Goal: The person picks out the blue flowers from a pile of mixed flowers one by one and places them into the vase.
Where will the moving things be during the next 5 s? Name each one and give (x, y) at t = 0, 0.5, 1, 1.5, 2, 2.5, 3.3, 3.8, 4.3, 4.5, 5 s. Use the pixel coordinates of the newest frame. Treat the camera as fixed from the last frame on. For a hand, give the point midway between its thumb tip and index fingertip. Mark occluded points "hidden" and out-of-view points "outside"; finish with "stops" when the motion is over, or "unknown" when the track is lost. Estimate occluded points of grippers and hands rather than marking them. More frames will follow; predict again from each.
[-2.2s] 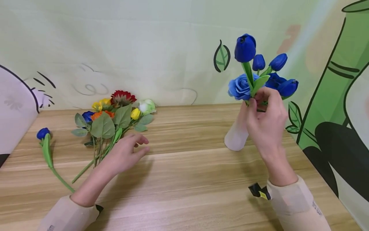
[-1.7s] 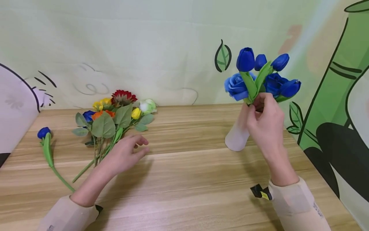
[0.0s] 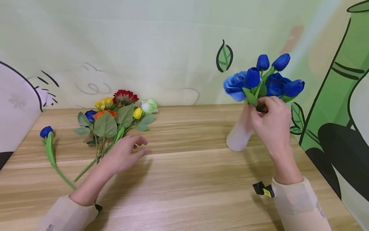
blue tulip: (252, 80) (251, 85) (254, 86) (254, 89) stops
left hand: (150, 144) (149, 143) (147, 143) (147, 143) (148, 144) (148, 144) (148, 144) (147, 144) (139, 137) (135, 135) (115, 130)
right hand: (247, 105) (246, 104) (247, 105) (247, 107) (250, 99) (226, 113) (199, 133) (198, 137) stops

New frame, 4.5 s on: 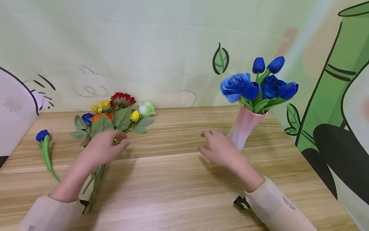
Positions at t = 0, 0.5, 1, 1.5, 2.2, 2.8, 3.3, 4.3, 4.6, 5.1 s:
dark blue rose: (88, 119) (88, 119) (88, 119) (88, 119) (90, 113) (93, 100) (107, 94) (148, 101) (155, 103) (164, 102)
left hand: (132, 137) (112, 133) (101, 142) (97, 142) (91, 142) (95, 131) (107, 129) (142, 137) (150, 140) (161, 139)
right hand: (197, 139) (196, 140) (196, 141) (197, 142) (197, 142) (197, 142) (196, 142) (189, 139) (184, 144) (174, 151)

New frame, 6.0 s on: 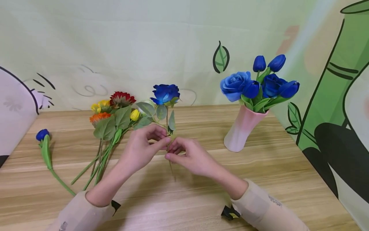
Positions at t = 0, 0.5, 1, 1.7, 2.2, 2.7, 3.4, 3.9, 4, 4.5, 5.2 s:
dark blue rose: (165, 96) (164, 97) (165, 97) (169, 97) (177, 88) (179, 88) (161, 105) (161, 111) (163, 109) (181, 90) (230, 59)
left hand: (168, 137) (168, 134) (169, 134) (171, 135) (165, 137) (153, 141) (149, 142) stops
right hand: (166, 152) (167, 151) (169, 148) (173, 146) (187, 135) (198, 128) (204, 121) (210, 116) (212, 115) (222, 107) (239, 102)

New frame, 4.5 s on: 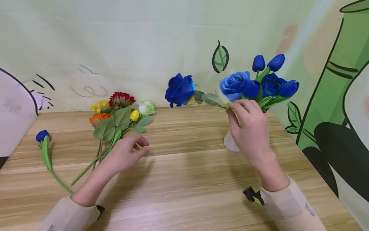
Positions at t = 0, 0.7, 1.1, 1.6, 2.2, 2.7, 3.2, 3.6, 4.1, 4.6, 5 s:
dark blue rose: (180, 90) (230, 59) (248, 59) (243, 63) (242, 67) (243, 72) (246, 73) (247, 82) (246, 81) (241, 82) (243, 85)
right hand: (222, 107) (238, 102) (241, 105) (243, 102) (243, 100) (241, 102) (240, 102) (244, 106) (236, 90) (230, 90) (234, 94)

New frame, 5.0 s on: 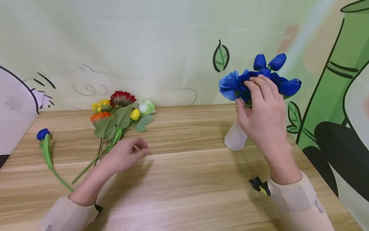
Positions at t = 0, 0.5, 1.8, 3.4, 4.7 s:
dark blue rose: (244, 85) (244, 95) (251, 97) stops
left hand: (149, 147) (148, 147) (145, 146) (113, 140) (66, 147)
right hand: (235, 93) (235, 99) (204, 120) (202, 137) (202, 138)

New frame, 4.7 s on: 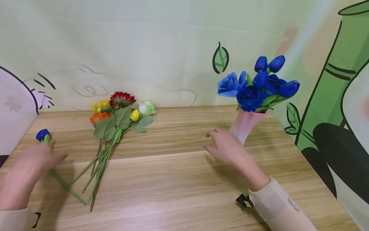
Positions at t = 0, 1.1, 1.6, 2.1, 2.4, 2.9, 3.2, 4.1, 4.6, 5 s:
blue tulip: (46, 141) hidden hidden (60, 139) (64, 133) (73, 126) (84, 123) (111, 122) (133, 123) (148, 123)
right hand: (201, 139) (202, 139) (202, 139) (202, 139) (202, 139) (202, 138) (200, 139) (197, 136) (191, 136) (184, 139)

